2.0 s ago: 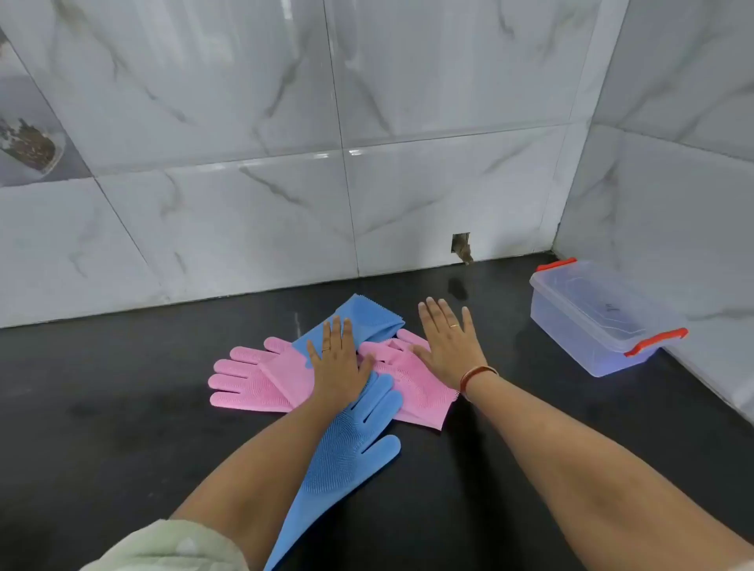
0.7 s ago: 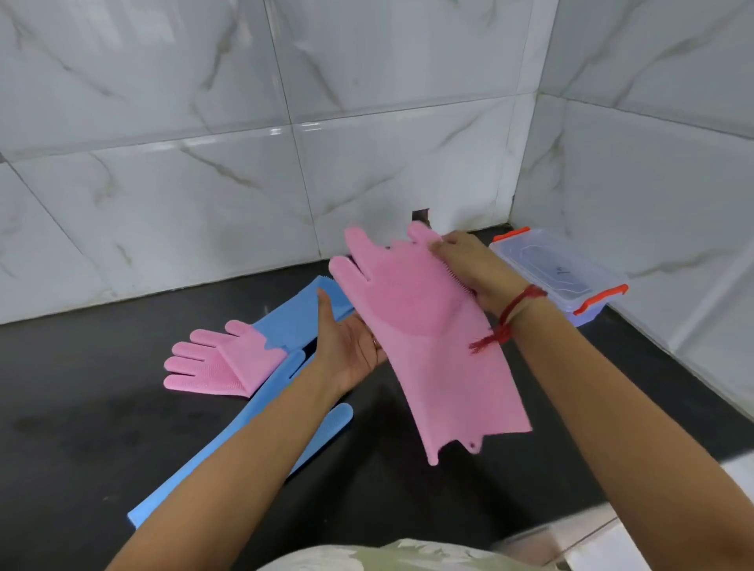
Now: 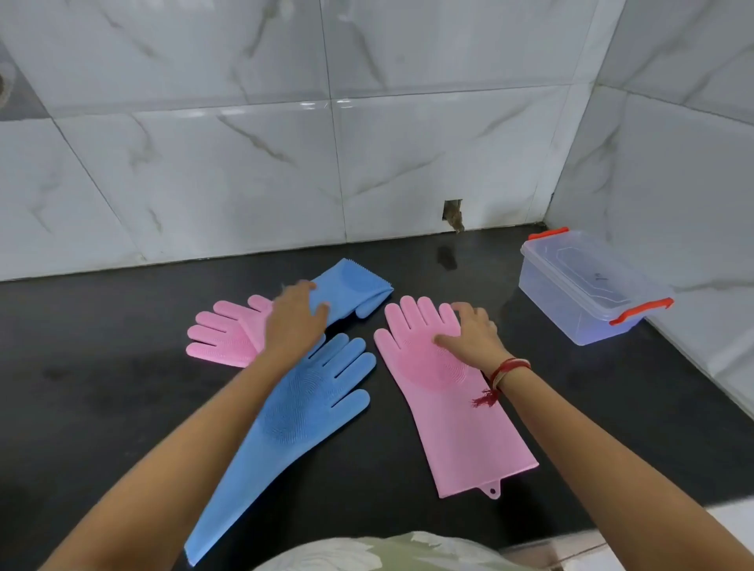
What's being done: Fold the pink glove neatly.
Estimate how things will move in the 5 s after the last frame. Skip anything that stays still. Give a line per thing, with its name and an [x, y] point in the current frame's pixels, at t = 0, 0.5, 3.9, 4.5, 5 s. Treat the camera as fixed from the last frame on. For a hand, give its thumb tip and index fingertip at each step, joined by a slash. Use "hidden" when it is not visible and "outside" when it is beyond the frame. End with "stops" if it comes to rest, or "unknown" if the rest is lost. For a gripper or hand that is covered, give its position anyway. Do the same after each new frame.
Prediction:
pink silicone glove: [236, 333] [252, 325] [438, 384] stops
left hand: [323, 304]/[311, 288] [241, 327]/[230, 325] [407, 355]/[370, 316] [386, 350]/[374, 322] [412, 431]/[436, 409]
right hand: [433, 336]/[452, 306] [408, 323]/[417, 302] unknown

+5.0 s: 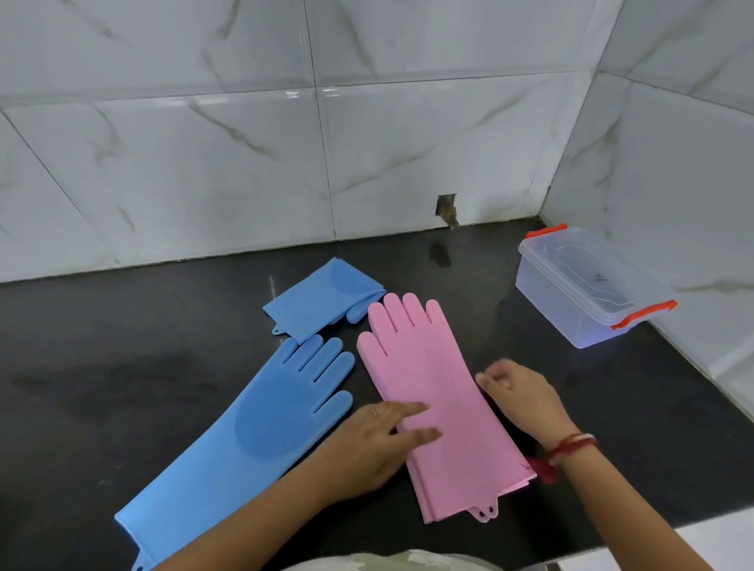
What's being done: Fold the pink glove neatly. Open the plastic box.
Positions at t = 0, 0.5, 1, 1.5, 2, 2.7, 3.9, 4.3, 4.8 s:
pink silicone glove: [436, 414] [433, 422] [423, 421] [416, 391] [413, 384] [415, 365] [405, 341] [413, 332] [470, 373]
pink silicone glove: [436, 406] [437, 415] [422, 417] [416, 387] [412, 381] [416, 361] [406, 336] [414, 328] [470, 373]
left hand: [409, 448]/[435, 424] [399, 432]/[408, 432] [387, 471]/[406, 442] [378, 397]/[379, 422] [392, 390]/[369, 375] [389, 380]/[388, 389] [435, 395]/[411, 334] [438, 402]/[414, 333] [504, 347]/[498, 284]
right hand: [481, 373]/[484, 378] [483, 407]/[484, 418] [486, 451]/[466, 426] [467, 386]/[479, 413] [459, 384]/[464, 358] [442, 418]/[434, 360] [418, 364]/[418, 328] [416, 365]/[418, 328] [624, 341]/[617, 303]

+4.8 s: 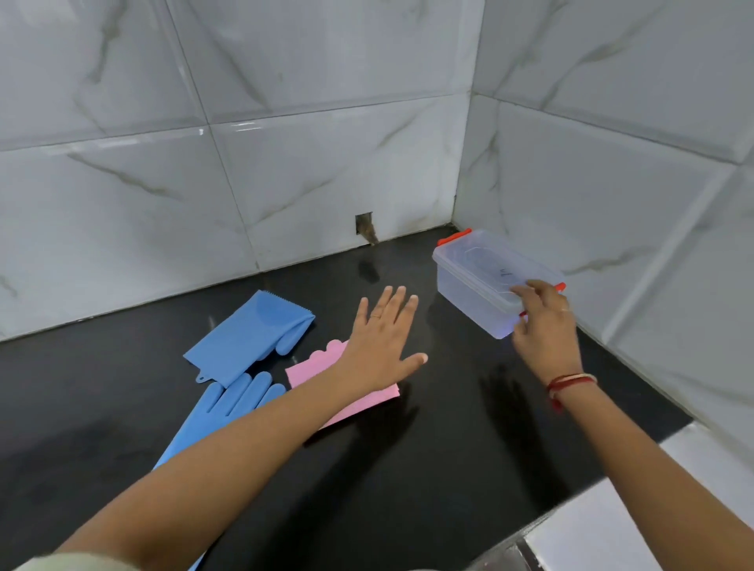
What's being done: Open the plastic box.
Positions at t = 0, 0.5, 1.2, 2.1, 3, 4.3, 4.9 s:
clear plastic box with red latches: [489, 292] [497, 297] [530, 339] [523, 341] [523, 342] [530, 352] [530, 359]
clear plastic lid: [497, 270] [497, 270] [533, 318] [536, 321] [532, 322] [543, 333] [544, 341]
left hand: [427, 351]/[413, 292] [477, 332]/[478, 276] [503, 371]/[517, 304] [485, 271]/[471, 256] [473, 291]/[468, 304] [476, 293]/[480, 294] [476, 301]/[480, 300]
right hand: [528, 326]/[517, 294] [549, 320]/[541, 310] [588, 411]/[582, 395] [524, 319]/[533, 299] [523, 323]/[529, 302] [495, 275]/[484, 273] [500, 281]/[484, 278]

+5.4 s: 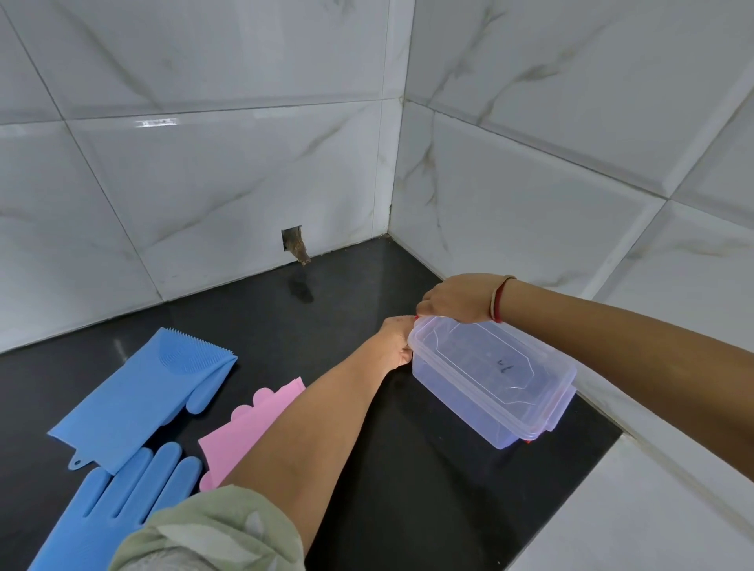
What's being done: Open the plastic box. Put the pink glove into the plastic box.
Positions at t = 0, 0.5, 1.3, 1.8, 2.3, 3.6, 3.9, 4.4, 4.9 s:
pink silicone glove: [250, 426] [250, 426] [250, 426] [250, 426] [277, 443] [302, 448] [362, 361] [438, 287] [423, 314]
pink silicone glove: [250, 426] [250, 426] [250, 426] [250, 426] [277, 443] [302, 448] [362, 361] [438, 287] [423, 314]
clear plastic box with red latches: [483, 386] [473, 378] [437, 326] [430, 326] stops
clear plastic lid: [495, 369] [511, 362] [532, 410] [524, 425] [514, 431] stops
left hand: [427, 328]/[433, 327] [418, 326]/[414, 336] [389, 271]/[379, 277] [397, 339]/[381, 313] [256, 458]/[242, 426] [258, 471]/[248, 462] [318, 364]/[319, 356] [435, 264]/[432, 255] [429, 283]/[421, 280]
right hand: [439, 318]/[425, 311] [467, 289]/[455, 283] [629, 430]/[612, 431] [598, 490]/[586, 478] [453, 527]/[435, 496] [320, 456]/[301, 430] [391, 377]/[378, 340] [460, 291]/[453, 256] [452, 313]/[449, 309]

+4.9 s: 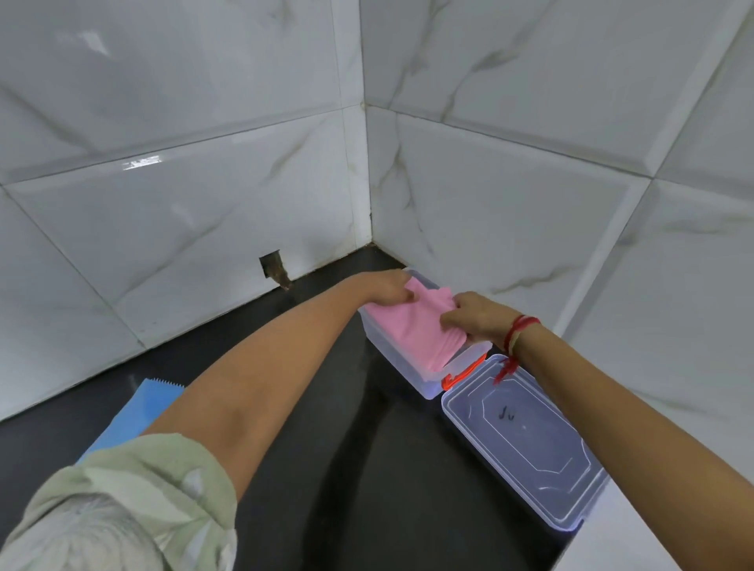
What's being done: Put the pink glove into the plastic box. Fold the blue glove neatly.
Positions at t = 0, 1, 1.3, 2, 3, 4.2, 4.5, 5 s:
pink silicone glove: [415, 326] [410, 348] [416, 345] [407, 355] stops
pink silicone glove: [415, 326] [410, 348] [416, 345] [407, 355] stops
blue silicone glove: [135, 414] [135, 414] [135, 414] [135, 414] [147, 499] [273, 524] [293, 546] [271, 567]
left hand: [417, 293]/[409, 289] [395, 334]/[417, 313] [400, 340]/[416, 321] [280, 351]/[275, 316] [161, 460]/[137, 463] outside/[329, 565] [248, 489]/[247, 478] outside
right hand: [443, 323]/[439, 319] [419, 352]/[410, 311] [425, 367]/[415, 322] [348, 351]/[347, 323] [215, 423]/[183, 468] [269, 440]/[269, 410] [241, 456]/[246, 395] [206, 510]/[222, 435]

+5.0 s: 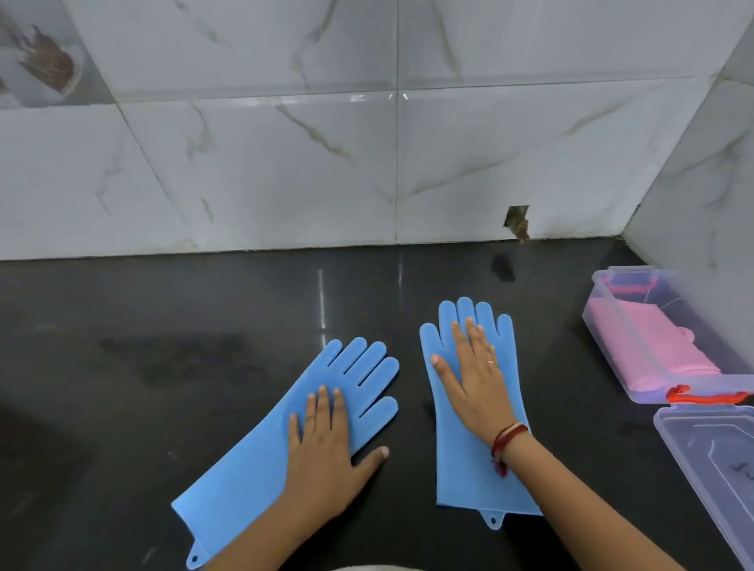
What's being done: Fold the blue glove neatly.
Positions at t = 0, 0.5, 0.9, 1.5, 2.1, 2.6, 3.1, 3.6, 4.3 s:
blue silicone glove: [477, 418] [477, 418] [477, 418] [477, 426] [477, 432] [488, 416] [494, 425] [494, 424] [493, 393]
blue silicone glove: [280, 453] [304, 455] [496, 415] [504, 375] [491, 389] [504, 397] [513, 422] [517, 428] [511, 398]
left hand: [381, 438]/[334, 381] [328, 372]/[325, 397] [432, 325]/[473, 347] [478, 354]/[468, 336] [458, 359]/[449, 346] [451, 375]/[405, 335] [456, 433]/[445, 382] [434, 465]/[470, 439] [471, 414]/[437, 438]
right hand: [434, 358]/[453, 319] [407, 392]/[414, 360] [493, 370]/[471, 344] [495, 336]/[487, 314] [499, 354]/[496, 343] [496, 344]/[516, 332] [513, 383]/[523, 341] [568, 485]/[517, 445] [539, 397]/[535, 396]

